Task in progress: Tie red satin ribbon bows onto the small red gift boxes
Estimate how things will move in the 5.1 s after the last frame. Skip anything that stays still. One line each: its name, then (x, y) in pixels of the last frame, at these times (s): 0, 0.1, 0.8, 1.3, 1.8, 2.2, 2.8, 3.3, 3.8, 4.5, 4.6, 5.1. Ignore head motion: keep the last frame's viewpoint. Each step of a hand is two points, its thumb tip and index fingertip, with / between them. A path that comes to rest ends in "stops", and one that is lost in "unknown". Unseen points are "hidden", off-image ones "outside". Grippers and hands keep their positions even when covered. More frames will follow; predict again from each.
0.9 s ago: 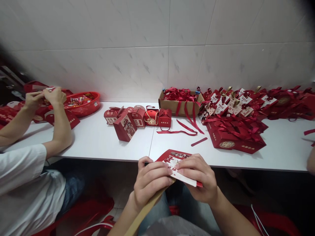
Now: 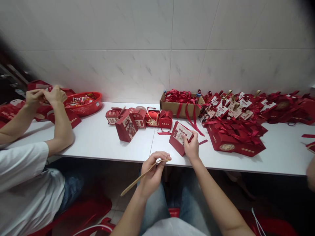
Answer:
red and white printed gift box: (180, 138) (182, 138) (183, 136) (183, 136) (183, 136) (183, 136) (183, 136) (183, 136) (183, 135) (179, 142) (178, 144) (177, 150)
gold handle strap: (141, 177) (141, 176) (150, 180) (151, 172) (158, 153) (158, 155) (160, 188) (167, 193) (158, 192) (179, 163) (180, 159) (181, 152)
left hand: (164, 160)/(166, 161) (164, 160)/(166, 161) (169, 170)/(173, 169) (170, 165)/(172, 162) (170, 162)/(170, 162) (170, 164)/(170, 164) (171, 170)/(171, 168) (169, 170)/(166, 169) (164, 169)/(161, 167) (167, 148)/(166, 148) (167, 147)/(166, 147) (166, 145)/(167, 145)
right hand: (183, 135)/(190, 130) (184, 137)/(196, 129) (172, 163)/(171, 163) (173, 161)/(174, 165) (175, 159)/(175, 163) (174, 161)/(175, 165) (174, 165)/(176, 169) (180, 153)/(183, 151) (185, 134)/(202, 124) (185, 144)/(189, 132) (184, 144)/(188, 133) (182, 143)/(184, 142)

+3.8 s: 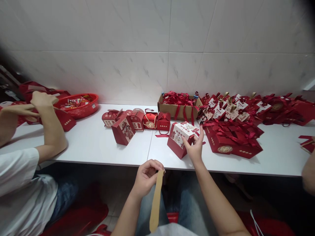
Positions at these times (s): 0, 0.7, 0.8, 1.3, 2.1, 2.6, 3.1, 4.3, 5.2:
red and white printed gift box: (182, 138) (177, 146) (176, 147) (176, 154) (176, 154) (177, 157) (177, 160) (179, 160) (180, 160)
gold handle strap: (157, 200) (177, 167) (179, 163) (180, 156) (183, 158) (190, 173) (193, 175) (198, 155) (197, 158)
left hand: (162, 174)/(159, 173) (165, 152)/(164, 152) (165, 151)/(164, 151) (165, 149)/(165, 149) (168, 150)/(170, 150) (175, 153)/(179, 152) (172, 157)/(180, 157) (173, 159)/(176, 156) (174, 161)/(180, 156)
right hand: (183, 137)/(200, 127) (183, 147)/(188, 135) (183, 147)/(186, 136) (181, 146)/(183, 145) (177, 146)/(179, 145) (178, 150)/(179, 151) (178, 159)/(178, 157) (200, 152)/(214, 153) (196, 152)/(193, 146)

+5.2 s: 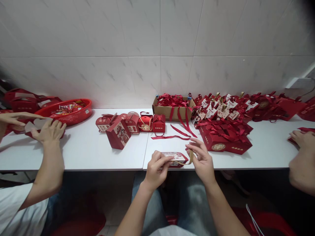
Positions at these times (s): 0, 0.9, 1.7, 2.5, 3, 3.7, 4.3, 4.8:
gold handle strap: (190, 157) (180, 161) (180, 158) (181, 157) (182, 156) (181, 158) (180, 165) (180, 165)
left hand: (169, 162)/(174, 157) (169, 161)/(163, 157) (168, 162)/(163, 157) (168, 162)/(163, 157) (168, 162)/(162, 157) (168, 162)/(162, 157) (168, 162)/(162, 157) (170, 163)/(170, 161)
right hand: (190, 151)/(187, 146) (173, 158)/(170, 155) (174, 155)/(170, 156) (174, 155)/(171, 158) (176, 153)/(173, 156) (174, 155)/(170, 158) (174, 163)/(170, 161) (177, 164)/(173, 160)

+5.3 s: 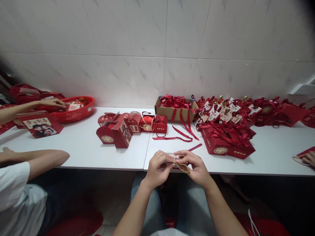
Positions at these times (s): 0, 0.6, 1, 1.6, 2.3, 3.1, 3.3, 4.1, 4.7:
red and white printed gift box: (173, 162) (174, 162) (186, 170) (301, 161) (261, 132) (261, 129) stops
gold handle strap: (184, 168) (183, 160) (195, 160) outside (273, 123) (272, 120) stops
long red satin ribbon: (183, 140) (183, 140) (183, 140) (183, 140) (183, 140) (183, 140) (182, 136) (183, 146) (191, 149)
left hand: (173, 164)/(174, 164) (173, 160)/(165, 155) (184, 162)/(175, 155) (158, 158)/(155, 153) (158, 159)/(157, 153) (158, 161)/(159, 156) (158, 161)/(159, 156) (160, 150)/(160, 147) (162, 144)/(161, 146)
right hand: (179, 167)/(177, 164) (178, 162)/(181, 155) (189, 173)/(189, 156) (297, 160)/(308, 165) (264, 131)/(268, 135) (180, 132)/(181, 127) (166, 132)/(168, 133) (176, 153)/(174, 152) (191, 148)/(189, 154)

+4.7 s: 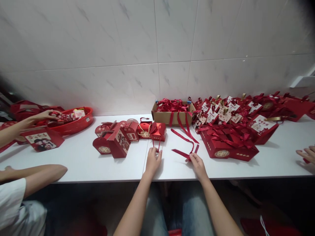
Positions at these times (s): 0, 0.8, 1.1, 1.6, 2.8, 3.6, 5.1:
long red satin ribbon: (190, 156) (186, 168) (180, 190) (182, 179) (172, 174) stops
small red gift box with cord handle: (158, 132) (157, 159) (157, 159) (157, 159) (159, 161) (161, 163) (162, 166)
left hand: (160, 151)/(160, 153) (158, 186)/(152, 169) (170, 195)/(174, 188) (174, 199)/(183, 200) (159, 153)/(161, 149) (158, 144)/(160, 146) (150, 155)/(151, 151)
right hand: (190, 155)/(189, 160) (189, 167)/(189, 169) (183, 194)/(181, 194) (182, 198)/(175, 207) (166, 152)/(172, 155) (161, 147)/(160, 148) (153, 151)/(154, 154)

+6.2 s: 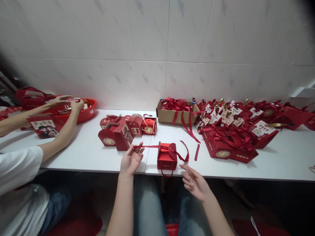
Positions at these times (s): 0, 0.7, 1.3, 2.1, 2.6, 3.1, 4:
long red satin ribbon: (173, 151) (178, 146) (180, 145) (177, 134) (176, 131) (177, 133) (179, 136)
left hand: (135, 145)/(137, 144) (123, 131)/(123, 133) (148, 114)/(146, 109) (168, 107)/(164, 104) (172, 104)/(168, 104) (177, 108)/(173, 105) (169, 120)/(169, 115)
right hand: (187, 166)/(182, 167) (197, 139)/(194, 141) (196, 123)/(191, 124) (179, 109)/(175, 110) (176, 107)/(172, 109) (171, 111)/(168, 115) (172, 124)/(167, 125)

